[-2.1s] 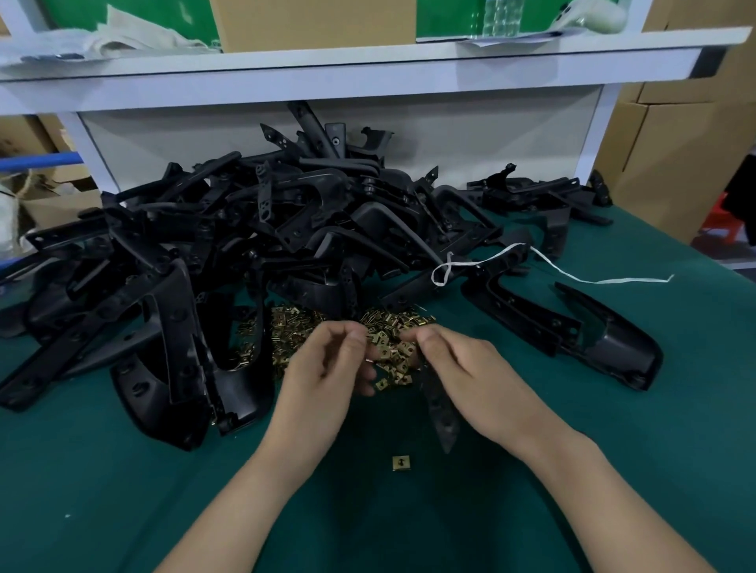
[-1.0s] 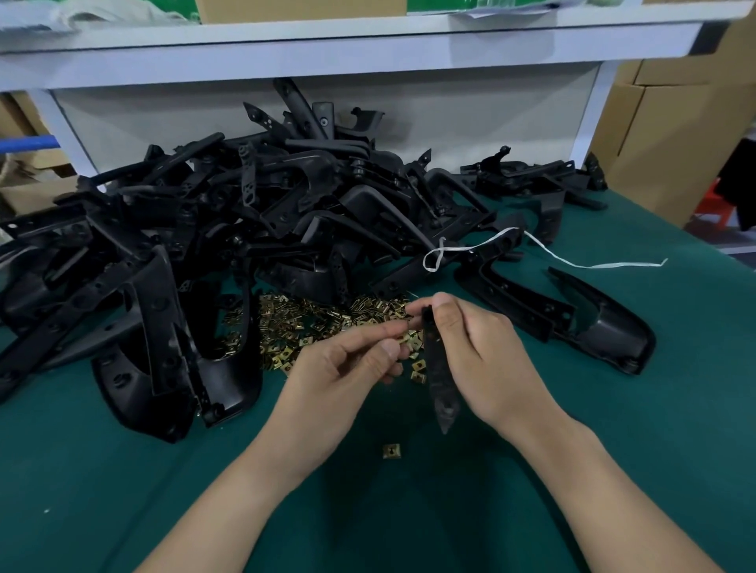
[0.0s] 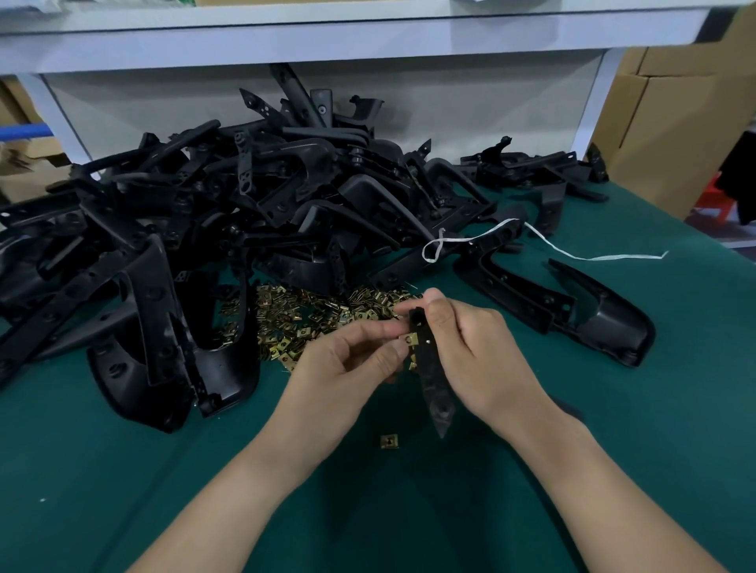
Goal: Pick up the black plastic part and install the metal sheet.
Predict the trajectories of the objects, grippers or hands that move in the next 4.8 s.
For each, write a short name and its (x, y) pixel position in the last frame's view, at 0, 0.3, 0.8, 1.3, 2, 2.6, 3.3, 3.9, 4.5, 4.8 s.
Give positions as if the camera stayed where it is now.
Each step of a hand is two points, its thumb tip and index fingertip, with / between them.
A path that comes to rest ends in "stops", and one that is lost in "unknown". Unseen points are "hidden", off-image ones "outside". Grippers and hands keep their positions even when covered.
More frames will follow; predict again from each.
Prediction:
black plastic bracket: (433, 375) (432, 377) (429, 381) (423, 387) (445, 380) (452, 380) stops
brass metal clip: (411, 339) (410, 342) (407, 346) (411, 351) (432, 351) stops
brass metal clip: hidden hidden hidden hidden hidden hidden (377, 330) (386, 326) (396, 331) (387, 331)
left hand: (403, 348)/(411, 331) (397, 342)/(417, 337) (398, 343)/(420, 358) (401, 346)/(422, 363) (317, 338)/(307, 333) (350, 312)/(358, 323) (370, 329)/(378, 315) (375, 336)/(385, 312) (384, 344)/(399, 322) (374, 331)/(392, 331)
right hand: (433, 290)/(396, 309) (439, 284)/(392, 310) (438, 286)/(389, 313) (426, 294)/(380, 317) (455, 275)/(419, 312) (446, 279)/(414, 326) stops

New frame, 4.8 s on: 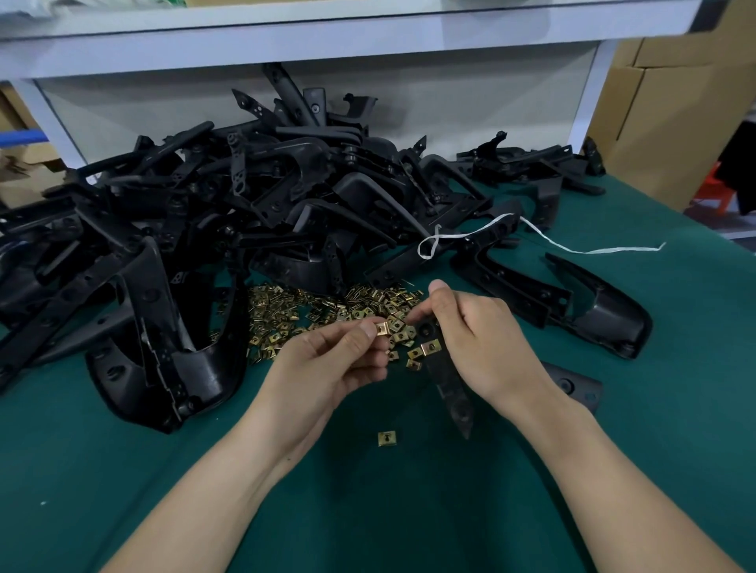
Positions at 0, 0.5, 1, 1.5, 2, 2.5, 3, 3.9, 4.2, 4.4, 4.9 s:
black plastic bracket: (448, 378) (450, 361) (450, 361) (447, 360) (446, 364) (444, 366) (437, 367) (439, 359) (439, 357) (441, 359) (488, 319)
brass metal clip: (431, 346) (436, 331) (438, 328) (436, 327) (433, 328) (431, 331) (425, 335) (428, 325) (432, 324) (434, 324) hidden
brass metal clip: (383, 328) (414, 358) (436, 371) (434, 370) (438, 374) (438, 378) (438, 381) (439, 368) (440, 369) (441, 371) (503, 294)
left hand: (369, 329)/(387, 328) (409, 370)/(417, 353) (430, 383)/(435, 367) (433, 380)/(437, 369) (429, 374)/(445, 372) (427, 381)/(448, 385) (429, 384)/(432, 391) (427, 363)/(451, 382) (428, 363)/(446, 375) (429, 367)/(446, 362) (464, 326)/(487, 310)
right hand: (438, 279)/(408, 323) (447, 271)/(415, 314) (454, 268)/(421, 306) (459, 268)/(420, 307) (455, 265)/(414, 306) (460, 265)/(412, 307) (454, 269)/(408, 310) (454, 277)/(418, 294) (463, 263)/(417, 299) (467, 258)/(418, 296) (549, 245)/(487, 271)

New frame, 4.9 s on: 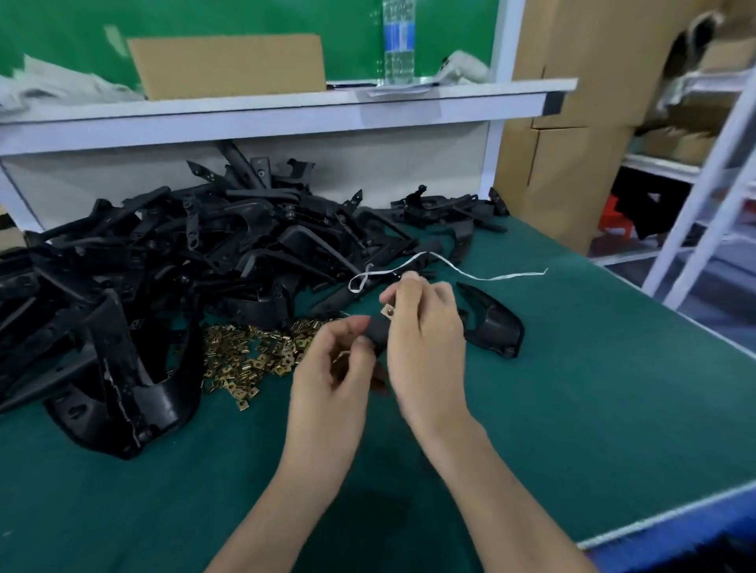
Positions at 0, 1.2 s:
brass metal clip: (389, 312) outside

